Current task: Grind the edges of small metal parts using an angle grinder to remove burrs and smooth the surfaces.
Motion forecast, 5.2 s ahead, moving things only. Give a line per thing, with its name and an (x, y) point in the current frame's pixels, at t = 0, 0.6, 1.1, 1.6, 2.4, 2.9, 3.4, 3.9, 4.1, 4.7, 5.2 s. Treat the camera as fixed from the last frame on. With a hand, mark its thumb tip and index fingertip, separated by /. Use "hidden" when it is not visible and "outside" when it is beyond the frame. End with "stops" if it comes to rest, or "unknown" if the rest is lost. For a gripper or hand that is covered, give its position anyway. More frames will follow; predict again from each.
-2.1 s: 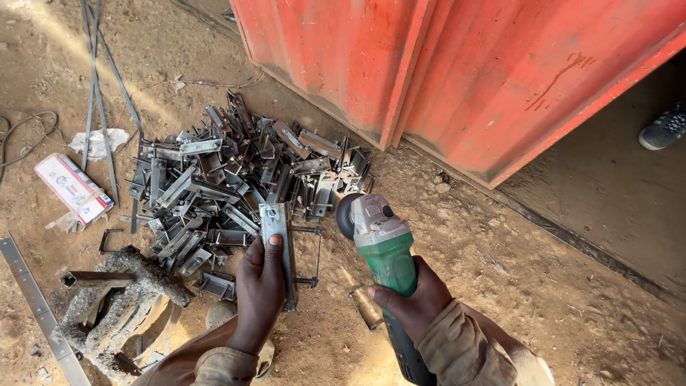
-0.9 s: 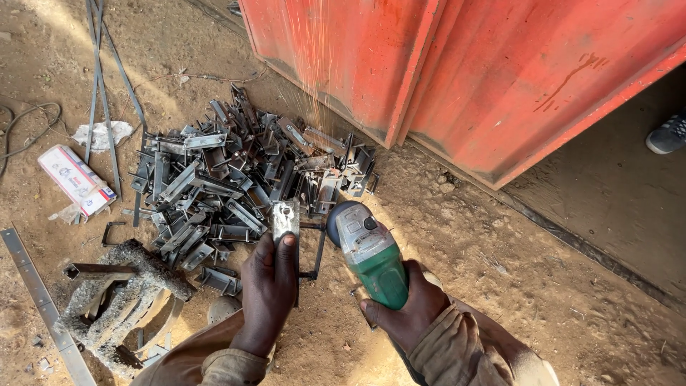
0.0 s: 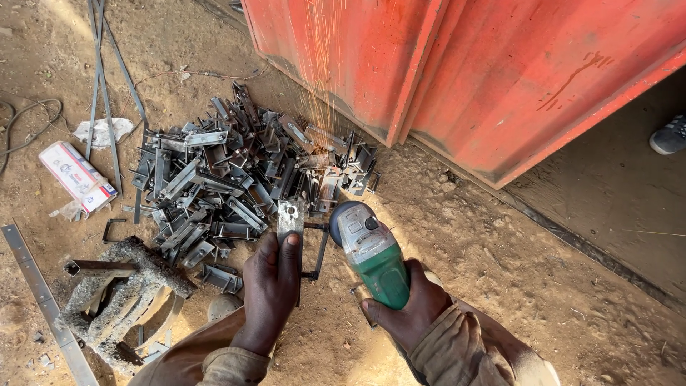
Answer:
green angle grinder: (383, 272) (384, 273) (384, 273) (384, 274) (394, 274) (374, 289) (378, 289) (379, 288) stops
steel bracket with welded handle: (295, 252) (297, 253) (298, 253) (299, 254) (280, 245) (283, 248) (284, 248) (284, 248) (282, 248) (274, 244) (276, 245)
left hand: (293, 238)/(287, 265) (296, 239)/(293, 262) (296, 239)/(294, 264) (297, 240)/(289, 267) (260, 228)/(276, 251) (260, 225)/(278, 252) (264, 227)/(283, 252) (264, 228)/(277, 255) (265, 230)/(279, 256) (264, 230)/(281, 232) (269, 233)/(285, 242)
right hand: (365, 304)/(397, 281) (368, 304)/(396, 278) (368, 303)/(396, 279) (368, 304)/(397, 282) (380, 289)/(387, 282) (363, 312)/(367, 303) (368, 313)/(369, 303) (371, 311)/(368, 302) (373, 309)/(368, 301) (381, 305)/(366, 313) (387, 308)/(369, 315)

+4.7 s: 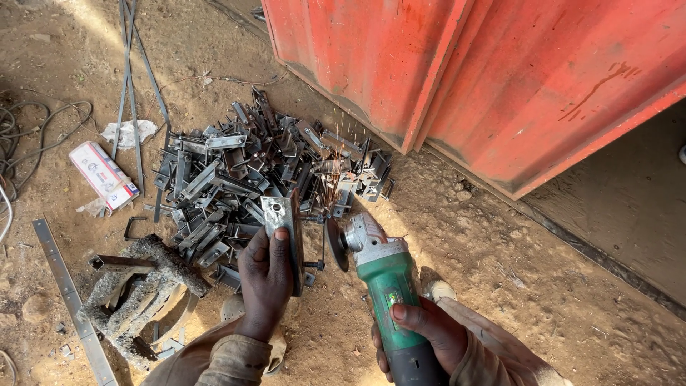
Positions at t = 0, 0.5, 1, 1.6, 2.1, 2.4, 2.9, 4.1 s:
green angle grinder: (392, 292) (396, 291) (404, 284) (391, 293) (392, 291) (393, 292) (395, 293) (408, 283)
steel bracket with welded handle: (289, 244) (291, 246) (298, 249) (299, 251) (292, 246) (289, 245) (295, 247) (316, 265)
left hand: (280, 231)/(296, 233) (284, 234)/(299, 243) (280, 227)/(296, 250) (281, 226)/(299, 253) (277, 228)/(289, 256) (277, 229)/(297, 235) (280, 229)/(289, 257) (309, 237)/(331, 257)
right hand: (393, 310)/(377, 318) (399, 313)/(380, 320) (399, 301)/(392, 311) (383, 312)/(379, 311) (388, 314)/(382, 316) (389, 315)/(379, 316) (394, 321)/(381, 319) (395, 304)/(398, 290)

